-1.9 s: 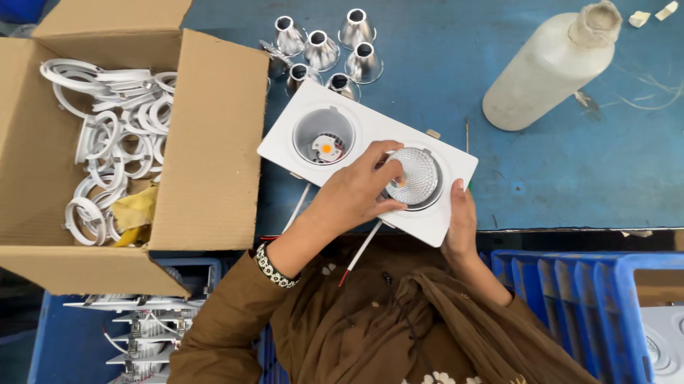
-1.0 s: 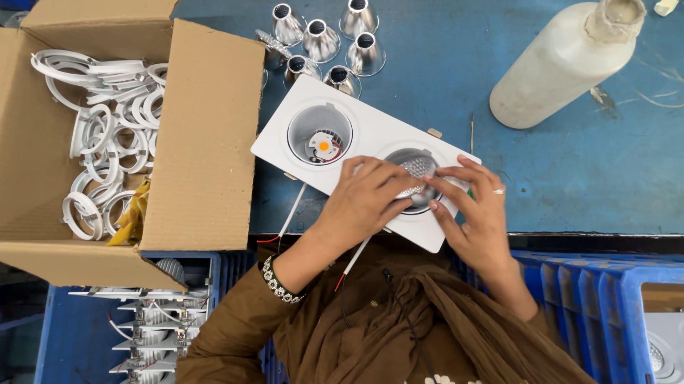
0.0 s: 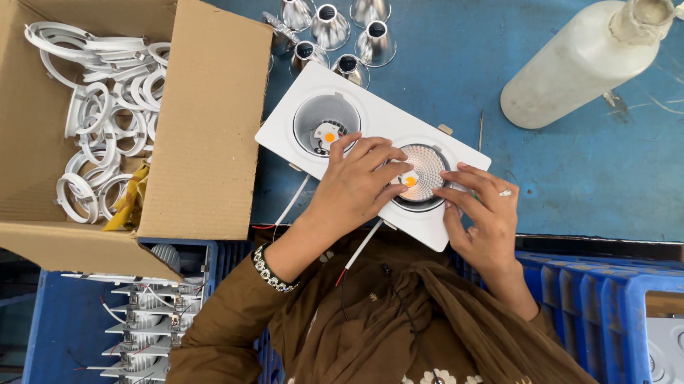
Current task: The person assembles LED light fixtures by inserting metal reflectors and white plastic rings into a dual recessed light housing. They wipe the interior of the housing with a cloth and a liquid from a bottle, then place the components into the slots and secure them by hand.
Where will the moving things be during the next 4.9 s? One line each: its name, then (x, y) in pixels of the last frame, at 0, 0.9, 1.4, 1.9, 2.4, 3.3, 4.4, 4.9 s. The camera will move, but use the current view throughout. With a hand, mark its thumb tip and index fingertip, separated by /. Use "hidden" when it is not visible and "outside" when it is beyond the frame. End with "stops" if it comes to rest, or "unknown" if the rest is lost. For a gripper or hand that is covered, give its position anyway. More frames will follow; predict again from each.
left hand: (402, 190)/(408, 170) (390, 173)/(422, 167) (403, 171)/(428, 147) (385, 173)/(425, 151) (403, 181)/(422, 151) (395, 178)/(428, 150) (406, 184)/(431, 157) (405, 190)/(422, 156)
right hand: (451, 204)/(438, 193) (436, 215)/(420, 206) (439, 211)/(425, 202) (434, 212)/(421, 199) (440, 197)/(433, 183) (438, 202)/(431, 183) stops

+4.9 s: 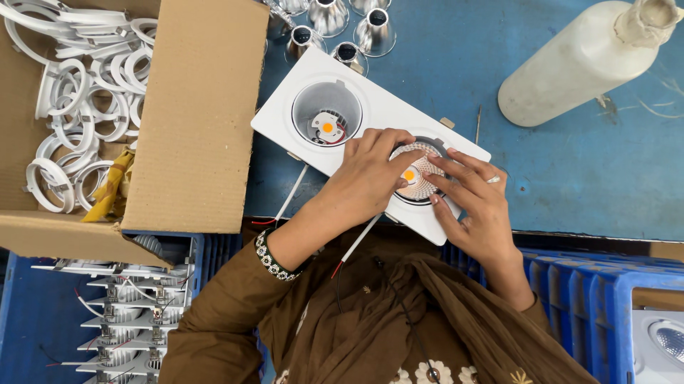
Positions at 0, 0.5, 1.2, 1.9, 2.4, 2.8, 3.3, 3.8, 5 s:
white dual recessed light housing: (371, 146) (371, 147) (375, 145) (377, 138) (370, 153) (386, 141) (371, 147) (365, 140) (375, 150)
faceted metal reflector cone: (417, 171) (416, 172) (423, 170) (422, 152) (410, 182) (411, 176) stops
faceted metal reflector cone: (305, 43) (305, 43) (305, 43) (305, 43) (305, 43) (305, 43) (315, 39) (277, 33) (337, 114)
left hand: (402, 186)/(421, 152) (405, 188)/(420, 150) (428, 156)/(432, 113) (440, 141)/(429, 102) (408, 102)/(416, 101) (321, 11)/(312, 3) (305, 39)/(295, 25) (245, 36)/(252, 18) (288, 124)/(267, 94)
right hand: (434, 199)/(426, 176) (432, 200)/(430, 175) (422, 201)/(428, 193) (420, 196)/(423, 191) (436, 226)/(434, 194) (503, 163)/(498, 158) (445, 180)/(459, 172) (480, 178)/(476, 161) (342, 149)/(324, 80)

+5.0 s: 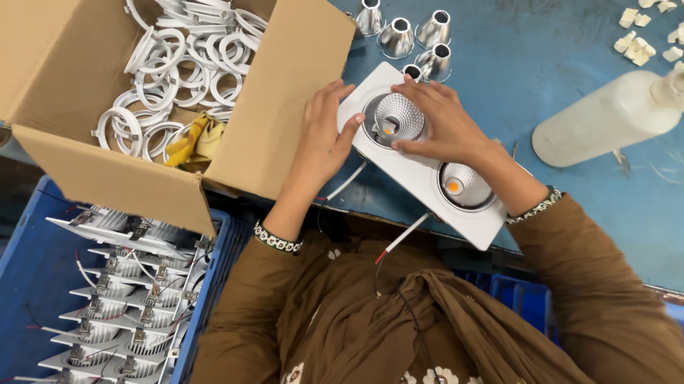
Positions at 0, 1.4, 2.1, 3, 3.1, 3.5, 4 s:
white dual recessed light housing: (430, 154) (442, 177) (444, 175) (449, 175) stops
faceted metal reflector cone: (465, 183) (484, 199) (489, 175) stops
faceted metal reflector cone: (398, 118) (397, 154) (399, 154) (405, 152) stops
left hand: (360, 115)/(348, 86) (358, 148)/(357, 141) (393, 133)/(371, 104) (396, 128)/(380, 88) (399, 127)/(383, 86) (404, 131)/(384, 85) (399, 136)/(385, 113)
right hand: (396, 149)/(395, 86) (488, 160)/(489, 144) (421, 218)/(414, 172) (416, 223)/(408, 174) (417, 223)/(409, 174) (418, 222)/(413, 174) (424, 221)/(415, 174)

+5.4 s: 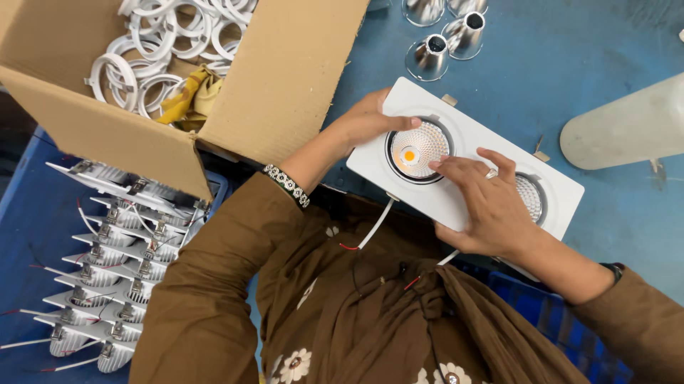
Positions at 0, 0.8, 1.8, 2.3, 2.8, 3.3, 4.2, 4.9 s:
white dual recessed light housing: (466, 174) (463, 182) (479, 147) (458, 144) (449, 147) (451, 149) (446, 150) (433, 145)
faceted metal reflector cone: (418, 149) (415, 155) (437, 97) stops
white plastic ring with lens: hidden hidden hidden outside outside (251, 19) outside (453, 199)
left hand: (419, 123)/(422, 103) (418, 129)/(416, 103) (234, 2)/outside outside (223, 7)/outside (250, 25)/(242, 4) (236, 23)/outside (469, 231)/(470, 167)
right hand: (440, 223)/(437, 166) (436, 229)/(432, 175) (516, 152)/(522, 159) (493, 169)/(507, 148) (484, 185)/(501, 148) (485, 186)/(500, 150) (493, 174)/(490, 154) (486, 175)/(467, 171)

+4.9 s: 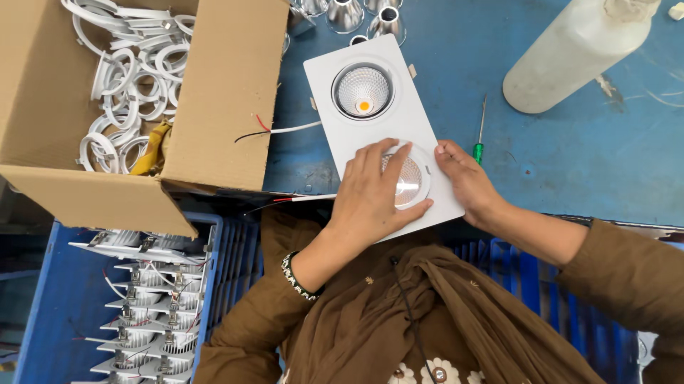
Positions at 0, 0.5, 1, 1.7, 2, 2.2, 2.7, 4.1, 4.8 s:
white plastic ring with lens: (402, 178) (399, 173) (398, 176) (395, 178) (395, 182) (393, 178) (394, 174) (389, 173) (393, 186)
left hand: (426, 203)/(406, 145) (427, 201)/(403, 142) (428, 202)/(405, 142) (435, 196)/(411, 121) (404, 218)/(401, 146) (400, 219)/(404, 146) (404, 219)/(413, 146) (405, 200)/(392, 186) (400, 221)/(386, 147)

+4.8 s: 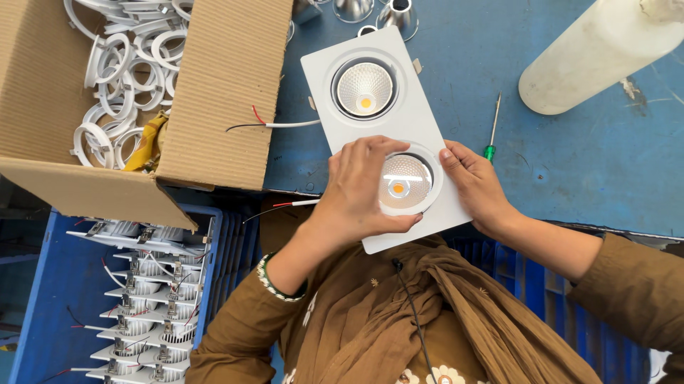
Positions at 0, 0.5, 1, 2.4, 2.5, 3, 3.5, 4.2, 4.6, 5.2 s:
left hand: (412, 216)/(399, 139) (406, 222)/(413, 141) (406, 226)/(413, 138) (397, 221)/(410, 141) (398, 221)/(411, 141) (429, 225)/(409, 121) (460, 192)/(427, 123) (462, 193)/(428, 120) (457, 198)/(439, 131) (335, 182)/(315, 149)
right hand: (443, 151)/(427, 145) (445, 151)/(426, 146) (444, 151)/(426, 147) (445, 150)/(426, 147) (445, 149)/(427, 146) (446, 147)/(426, 145) (456, 137)/(426, 141) (463, 134)/(427, 145) (457, 138)/(430, 143) (458, 133)/(434, 129)

